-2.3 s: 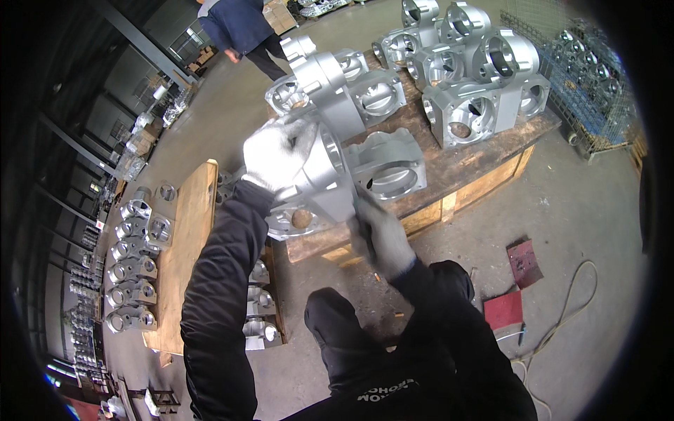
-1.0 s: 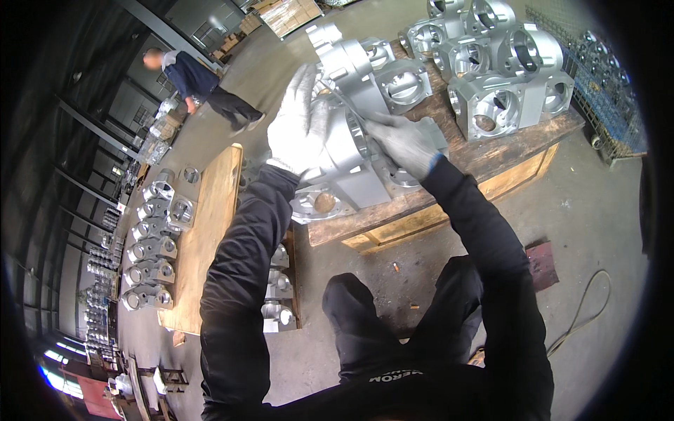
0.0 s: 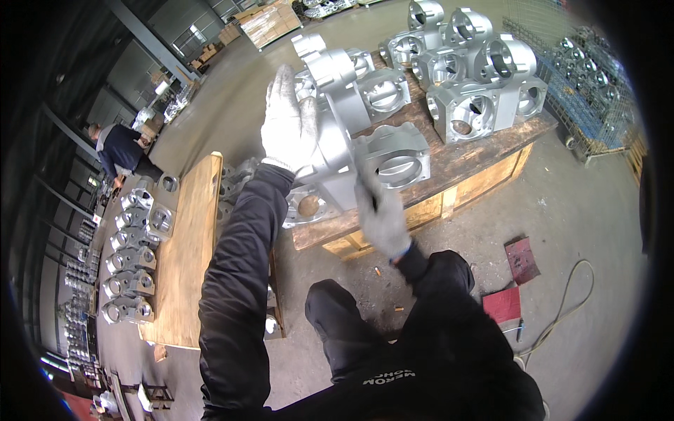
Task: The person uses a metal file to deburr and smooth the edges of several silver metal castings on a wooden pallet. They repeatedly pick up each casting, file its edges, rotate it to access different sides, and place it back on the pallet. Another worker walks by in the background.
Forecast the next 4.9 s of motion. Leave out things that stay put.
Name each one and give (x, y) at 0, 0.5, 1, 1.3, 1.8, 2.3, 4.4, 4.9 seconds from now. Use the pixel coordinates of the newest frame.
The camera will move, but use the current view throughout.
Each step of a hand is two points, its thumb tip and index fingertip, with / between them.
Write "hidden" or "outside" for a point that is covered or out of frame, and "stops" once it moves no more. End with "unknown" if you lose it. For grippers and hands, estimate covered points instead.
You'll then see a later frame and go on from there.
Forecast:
silver metal casting: (337, 174) (339, 174) (333, 183) (341, 182) (336, 183) (346, 212) stops
flat metal file: (355, 153) (357, 156) (354, 164) (383, 160) (315, 118) (329, 234) (346, 235) (342, 239)
left hand: (311, 99)/(287, 70) (327, 108)/(321, 109) (373, 122)/(352, 123) (368, 116)/(354, 100) (324, 206)/(331, 198) (369, 290)/(368, 281) (358, 283)/(365, 274) (362, 274)/(365, 266)
right hand: (359, 180)/(357, 155) (350, 187)/(352, 170) (358, 165)/(355, 164) (391, 161)/(385, 161) (357, 136)/(346, 122) (362, 226)/(350, 221) (375, 235)/(365, 228) (380, 234)/(362, 233)

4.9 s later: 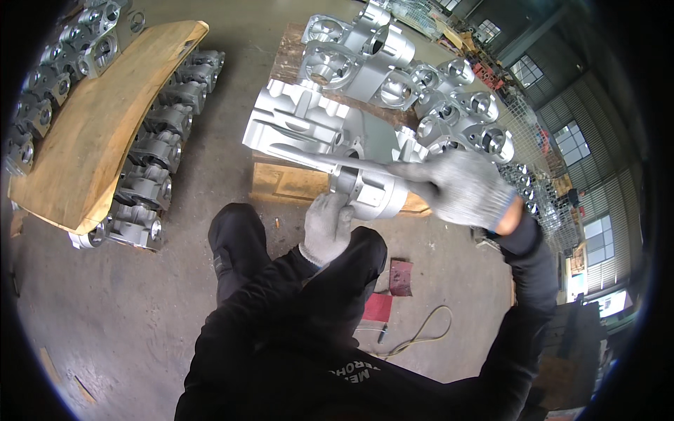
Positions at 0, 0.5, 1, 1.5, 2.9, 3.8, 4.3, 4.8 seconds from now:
silver metal casting: (345, 147) (343, 143) (343, 142) (346, 139) (342, 151) (344, 144) (347, 134) (348, 113)
flat metal file: (374, 166) (352, 169) (383, 174) (371, 162) (357, 145) (348, 178) (363, 143) (396, 100)
left hand: (351, 207)/(346, 203) (349, 204)/(346, 199) (351, 201)/(348, 196) (354, 191)/(354, 185) (351, 210)/(344, 209) (346, 206)/(347, 201) (358, 175)/(358, 170) (370, 109)/(367, 114)
right hand: (418, 180)/(397, 171) (411, 185)/(385, 168) (409, 182)/(388, 172) (405, 174)/(382, 157) (407, 146)/(380, 142) (410, 186)/(392, 178) (413, 166)/(394, 151) (421, 119)/(404, 105)

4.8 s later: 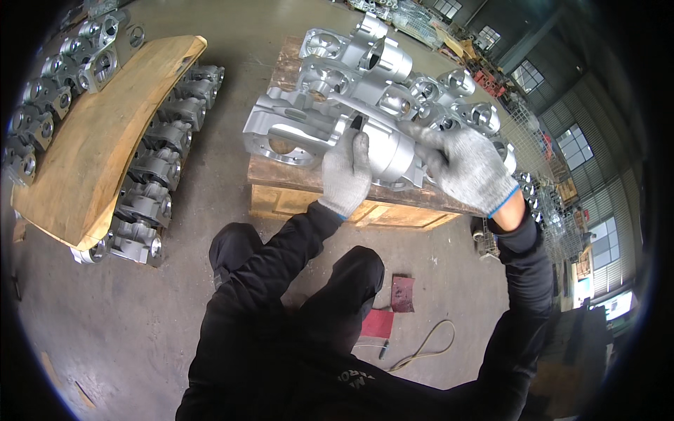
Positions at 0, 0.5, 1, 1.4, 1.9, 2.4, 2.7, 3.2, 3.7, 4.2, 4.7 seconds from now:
flat metal file: (390, 121) (368, 72) (359, 72) (371, 84) (364, 72) (382, 92) (387, 99) (385, 114) (361, 125) (383, 126) (387, 98)
left hand: (363, 131)/(361, 135) (365, 85)/(365, 95) (361, 108)/(353, 107) (364, 114)/(356, 111) (283, 125)/(248, 89) (260, 149)/(251, 128) (258, 153)/(252, 128) unknown
right hand: (415, 142)/(398, 126) (394, 94)/(392, 88) (386, 89)/(374, 80) (396, 98)/(393, 91) (403, 97)/(385, 86) (401, 102)/(390, 96) (408, 109)/(393, 102) (421, 138)/(404, 118) (401, 146)/(386, 135) (413, 151)/(394, 124) (416, 118)/(411, 113)

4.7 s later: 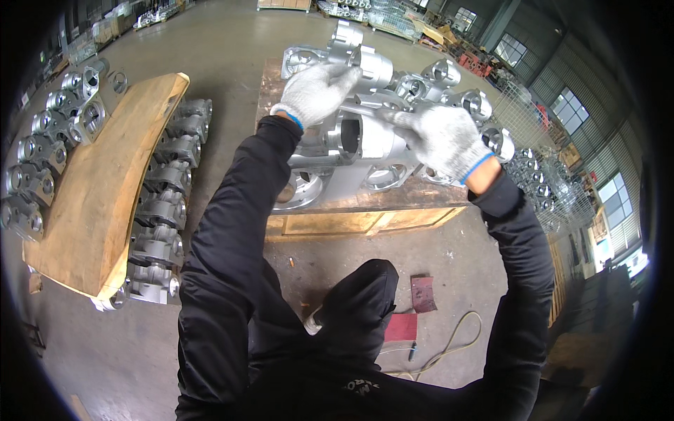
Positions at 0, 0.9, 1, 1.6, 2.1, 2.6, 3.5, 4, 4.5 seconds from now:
flat metal file: (371, 113) (421, 126) (414, 119) (368, 103) (360, 98) (366, 103) (365, 116) (359, 128) (378, 155)
left hand: (360, 80)/(349, 74) (368, 99)/(361, 86) (370, 105)/(364, 94) (370, 146)/(363, 154) (373, 146)/(364, 151) (371, 145)/(364, 152) (371, 143)/(362, 150) (368, 101)/(360, 85) (360, 103)/(352, 95)
right hand: (403, 128)/(397, 123) (450, 168)/(443, 145) (441, 158)/(435, 136) (411, 125)/(398, 112) (394, 111)/(378, 99) (406, 113)/(396, 107) (401, 121)/(391, 117) (398, 152)/(389, 139) (413, 174)/(395, 159)

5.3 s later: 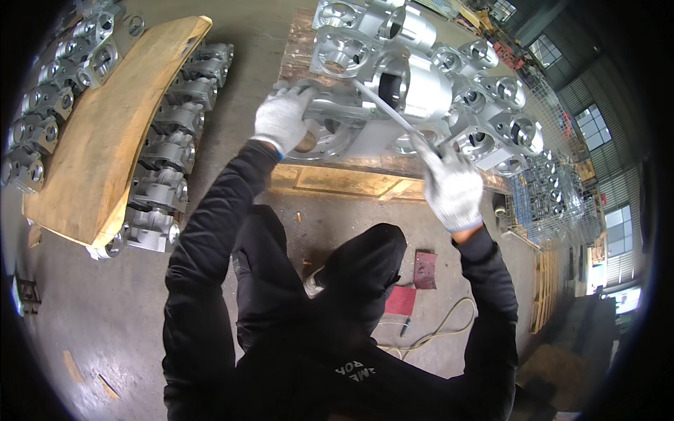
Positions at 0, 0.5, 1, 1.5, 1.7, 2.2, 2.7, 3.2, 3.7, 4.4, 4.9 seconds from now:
silver metal casting: (374, 114) (369, 114) (376, 113) (372, 117) (373, 118) (369, 119) (370, 119) (368, 117) (358, 120) (364, 119) (367, 120)
flat metal file: (400, 121) (394, 120) (404, 144) (396, 130) (398, 131) (374, 121) (370, 122) (366, 135) (359, 135) (364, 130) (357, 143)
left hand: (302, 120)/(312, 94) (315, 130)/(318, 104) (318, 127)/(311, 106) (298, 121)/(313, 95) (302, 122)/(315, 97) (298, 124)/(314, 97) (294, 122)/(308, 97) (287, 132)/(256, 90) (261, 141)/(248, 116) (282, 145)/(260, 106) (288, 145)/(266, 106)
right hand: (435, 167)/(416, 133) (421, 168)/(410, 135) (426, 191)/(423, 166) (422, 178)/(411, 148) (421, 173)/(409, 142) (391, 167)/(383, 141) (372, 163)/(377, 140) (368, 171)/(373, 152) (356, 158)/(363, 143) (362, 164)/(369, 144) (362, 169)/(369, 149)

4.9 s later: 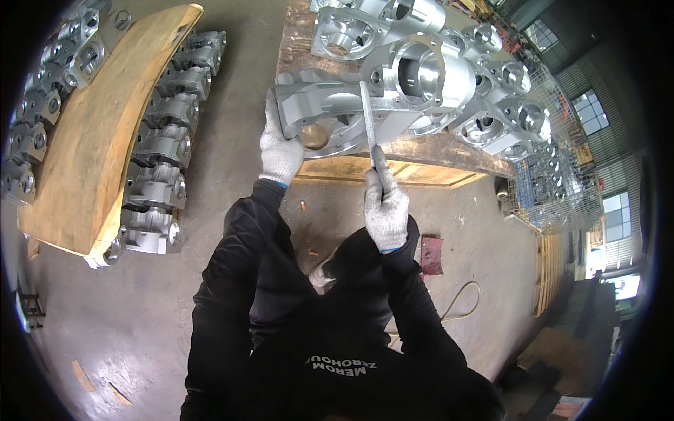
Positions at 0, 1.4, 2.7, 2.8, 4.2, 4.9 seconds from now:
flat metal file: (370, 128) (326, 97) (268, 109) (270, 109) (406, 126) (418, 123)
left hand: (293, 132)/(269, 91) (301, 132)/(276, 88) (289, 127)/(278, 116) (288, 131)/(273, 118) (395, 98)/(407, 126) (399, 98)/(410, 135)
right hand: (376, 156)/(382, 135) (338, 146)/(340, 122) (288, 153)/(289, 128) (291, 153)/(292, 127) (432, 148)/(427, 140) (435, 148)/(433, 143)

